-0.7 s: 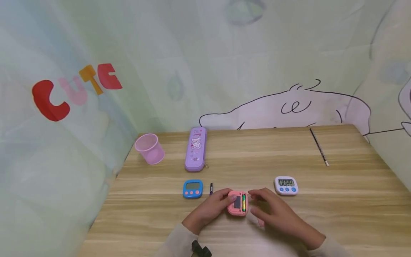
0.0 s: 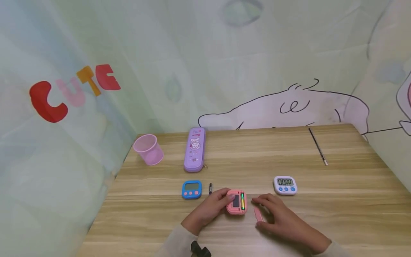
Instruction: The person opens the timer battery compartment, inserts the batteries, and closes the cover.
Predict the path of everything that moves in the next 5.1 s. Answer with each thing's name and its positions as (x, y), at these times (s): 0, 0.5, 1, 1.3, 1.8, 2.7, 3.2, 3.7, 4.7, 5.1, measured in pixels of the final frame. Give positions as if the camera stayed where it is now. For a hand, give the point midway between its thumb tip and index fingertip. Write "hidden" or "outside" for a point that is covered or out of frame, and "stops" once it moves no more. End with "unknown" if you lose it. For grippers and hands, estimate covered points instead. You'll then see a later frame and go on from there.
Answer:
pink battery cover: (258, 215) (258, 216) (259, 217) (260, 215) (256, 210) (248, 201) (245, 203) stops
right hand: (245, 209) (248, 214) (249, 216) (250, 213) (248, 204) (240, 194) (238, 197) stops

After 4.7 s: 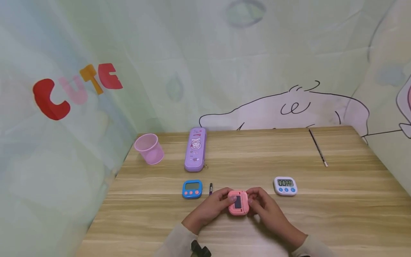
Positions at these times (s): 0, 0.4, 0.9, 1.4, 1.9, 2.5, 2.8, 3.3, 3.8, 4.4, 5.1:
pink timer: (238, 203) (239, 203) (239, 204) (238, 204) (238, 205) (238, 206) (238, 205) (238, 203) (239, 202) (240, 195) (242, 188)
left hand: (230, 195) (230, 195) (230, 196) (230, 196) (231, 197) (231, 198) (230, 197) (230, 196) (229, 193) (230, 188) (228, 186)
right hand: (239, 195) (238, 195) (238, 196) (238, 197) (237, 197) (237, 198) (237, 196) (234, 201) (233, 200) (236, 194) (240, 191)

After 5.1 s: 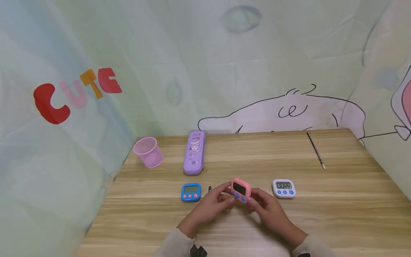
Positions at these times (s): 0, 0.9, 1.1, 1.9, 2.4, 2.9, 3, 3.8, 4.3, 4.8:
blue timer: (191, 192) (191, 192) (191, 192) (191, 192) (191, 192) (192, 191) (192, 191) (192, 190) (195, 190) (212, 195)
left hand: (227, 189) (226, 186) (226, 184) (210, 185) (188, 186) (185, 190) (184, 190) (185, 189) (187, 188) (204, 194)
right hand: (239, 194) (236, 187) (235, 186) (236, 190) (237, 190) (238, 189) (239, 189) (239, 189) (238, 188) (231, 191)

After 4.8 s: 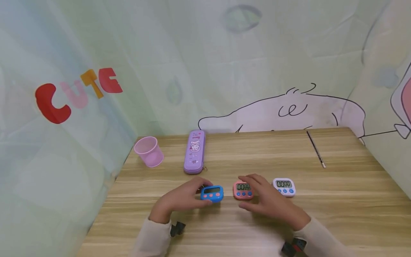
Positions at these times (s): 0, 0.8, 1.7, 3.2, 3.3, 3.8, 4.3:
blue timer: (212, 193) (230, 204) (232, 209) (232, 216) stops
left hand: (204, 193) (218, 202) (219, 204) (223, 211) stops
right hand: (231, 189) (223, 203) (227, 199) (226, 203) stops

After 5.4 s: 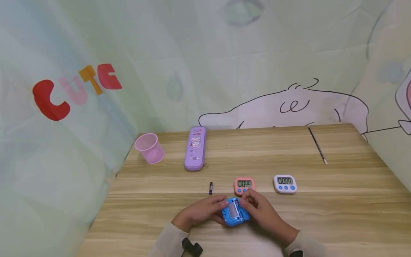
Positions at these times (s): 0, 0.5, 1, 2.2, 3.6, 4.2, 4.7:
blue timer: (232, 212) (231, 210) (230, 211) (215, 195) (195, 176) stops
blue battery cover: (245, 212) (248, 208) (248, 213) (248, 218) (247, 225) stops
left hand: (222, 203) (222, 202) (221, 203) (205, 185) (183, 168) stops
right hand: (233, 199) (239, 201) (239, 206) (237, 209) (205, 187) stops

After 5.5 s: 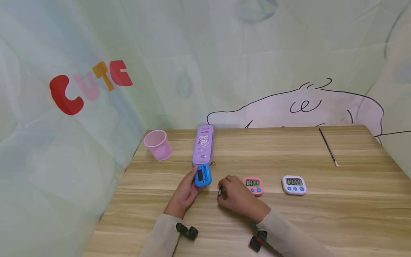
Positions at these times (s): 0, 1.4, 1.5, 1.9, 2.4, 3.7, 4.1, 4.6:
blue timer: (203, 176) (230, 198) (230, 198) (229, 198) (230, 199) (231, 200) stops
black battery: (220, 191) (237, 196) (237, 196) (236, 198) (236, 198) (237, 199) stops
left hand: (193, 166) (221, 190) (222, 191) (222, 191) (222, 192) stops
right hand: (211, 191) (228, 193) (228, 194) (227, 197) (227, 198) (227, 195) (228, 198) (229, 199)

